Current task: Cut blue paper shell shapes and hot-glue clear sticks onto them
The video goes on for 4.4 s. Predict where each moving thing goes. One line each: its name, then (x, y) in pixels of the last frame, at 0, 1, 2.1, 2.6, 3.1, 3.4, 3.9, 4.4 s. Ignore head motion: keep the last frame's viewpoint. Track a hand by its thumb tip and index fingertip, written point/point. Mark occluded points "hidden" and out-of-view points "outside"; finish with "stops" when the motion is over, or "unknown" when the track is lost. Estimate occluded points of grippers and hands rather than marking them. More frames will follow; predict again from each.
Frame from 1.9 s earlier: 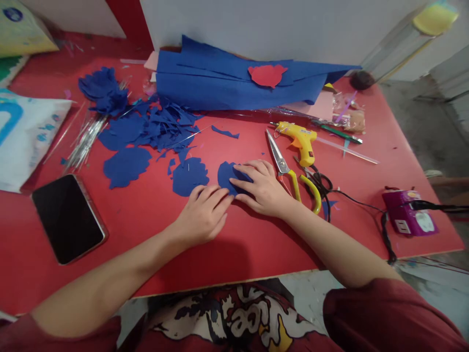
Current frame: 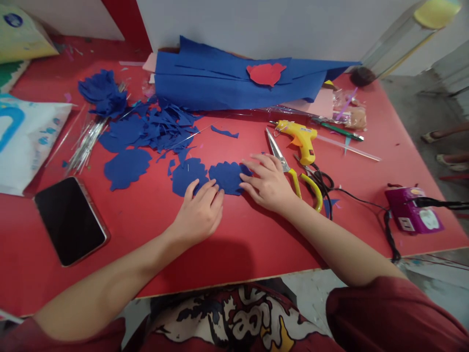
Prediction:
right hand: (239, 185)/(238, 180) (231, 207)/(225, 185) (228, 216)/(220, 182) (229, 212)/(220, 180) (233, 207)/(222, 178) (236, 203)/(229, 186) (230, 203)/(226, 186) (227, 203)/(227, 185)

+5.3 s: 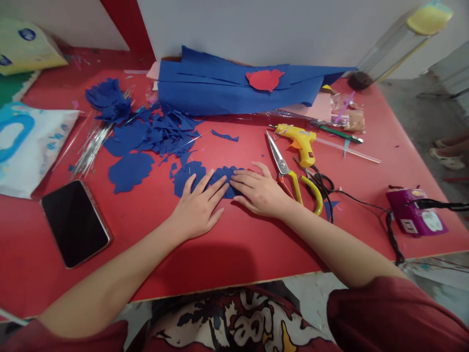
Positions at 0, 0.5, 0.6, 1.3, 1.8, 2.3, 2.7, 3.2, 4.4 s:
blue paper shell cutout: (226, 182) (226, 182) (226, 182) (229, 182) (228, 182) (228, 181) (226, 179) (227, 164) (228, 162)
blue paper shell cutout: (188, 177) (188, 177) (188, 177) (188, 177) (188, 177) (188, 177) (184, 181) (189, 178) (227, 202)
left hand: (222, 207)/(231, 186) (222, 206)/(229, 187) (222, 207)/(229, 186) (222, 206)/(227, 187) (222, 207)/(225, 186) (222, 207)/(225, 185) (218, 202)/(219, 177) (213, 197)/(215, 179) (146, 174)/(152, 160)
right hand: (232, 198)/(228, 185) (232, 194)/(230, 179) (233, 194)/(230, 179) (236, 193)/(233, 189) (238, 189)/(233, 184) (237, 189)/(232, 178) (233, 194)/(230, 177) (233, 195)/(231, 176) (241, 192)/(229, 183)

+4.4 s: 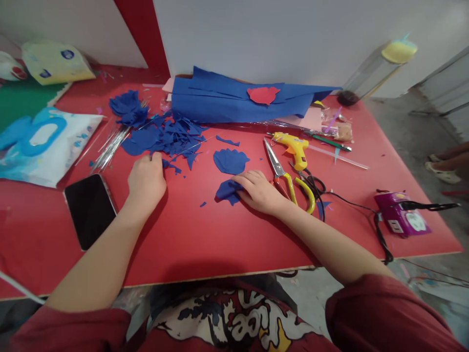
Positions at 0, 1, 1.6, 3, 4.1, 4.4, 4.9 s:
blue paper shell cutout: (229, 191) (254, 160) (253, 185) (252, 167) (245, 171) stops
blue paper shell cutout: hidden (213, 207) (233, 213) (231, 203) (234, 213) stops
left hand: (157, 170)/(163, 158) (216, 194)/(220, 181) (224, 214)/(233, 204) (230, 187)/(233, 184) (175, 155)/(174, 155) (174, 158)/(174, 155) (159, 159)/(164, 156)
right hand: (240, 189)/(230, 181) (258, 168)/(258, 161) (251, 177)/(250, 178) (264, 175)/(253, 156) (253, 175)/(251, 162) (252, 175)/(250, 165) (251, 176)/(247, 168)

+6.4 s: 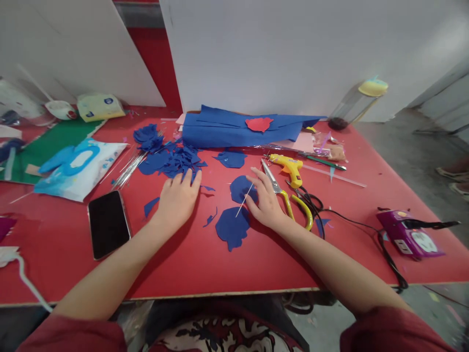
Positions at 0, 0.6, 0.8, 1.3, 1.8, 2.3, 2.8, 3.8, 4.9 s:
blue paper shell cutout: (243, 190) (243, 187) (241, 189) (241, 189) (241, 190) (240, 197) (231, 183) stops
thin clear stick: (244, 199) (251, 170) (245, 176) (232, 190) (221, 179) (220, 181) (217, 178) (236, 226) (239, 206)
scissors with yellow and red handles: (278, 189) (278, 189) (278, 189) (278, 189) (278, 189) (278, 189) (278, 189) (277, 191) (274, 162)
left hand: (191, 190)/(200, 176) (222, 213)/(228, 216) (203, 204)/(209, 205) (195, 197)/(200, 195) (197, 196)/(200, 194) (197, 197)/(199, 195) (195, 195)/(197, 194) (225, 224)/(223, 223) (227, 211)/(225, 205)
right hand: (248, 195)/(244, 178) (240, 205)/(226, 192) (247, 195)/(241, 190) (255, 191)/(248, 193) (248, 197)/(245, 191) (239, 203)/(235, 196) (230, 187)/(228, 180) (285, 218)/(279, 197) (277, 186)/(278, 172)

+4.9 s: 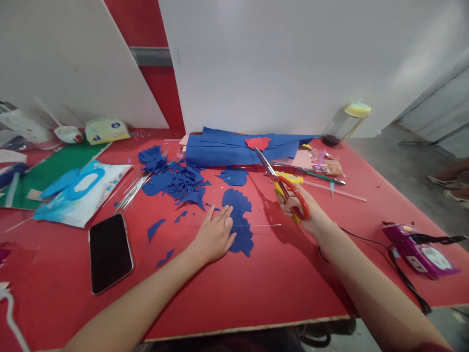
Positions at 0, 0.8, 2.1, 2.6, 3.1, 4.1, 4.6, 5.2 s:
thin clear stick: (245, 225) (250, 230) (214, 171) (223, 183) (221, 183) (220, 191) (224, 201) (240, 232)
scissors with yellow and red handles: (278, 182) (291, 179) (266, 204) (265, 204) (262, 208) (256, 217) (259, 201) (268, 194)
left hand: (234, 232)/(232, 225) (235, 229)/(226, 228) (190, 194)/(205, 176) (201, 195)/(215, 187) (201, 192)/(206, 196) (204, 200)/(209, 207) (206, 217)/(209, 214) (233, 234)/(234, 232)
right hand: (284, 205)/(283, 191) (278, 205)/(281, 200) (288, 215)/(265, 226) (294, 215)/(263, 227) unknown

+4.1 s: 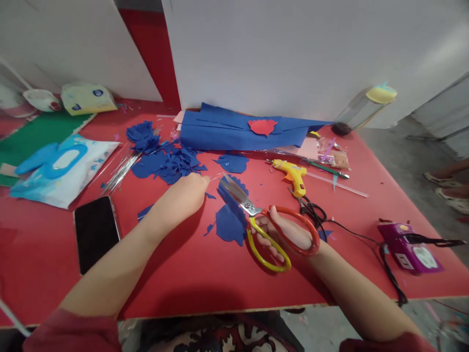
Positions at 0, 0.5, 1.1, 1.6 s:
thin clear stick: (215, 178) (220, 188) (234, 222) (217, 190)
scissors with yellow and red handles: (252, 210) (258, 193) (269, 186) (268, 187)
left hand: (197, 187)/(203, 194) (199, 205)/(202, 201) (226, 224)/(228, 221) (204, 206)/(207, 197)
right hand: (267, 204)/(250, 231) (278, 190)/(254, 214) (284, 185)/(264, 200) (279, 187)/(267, 204)

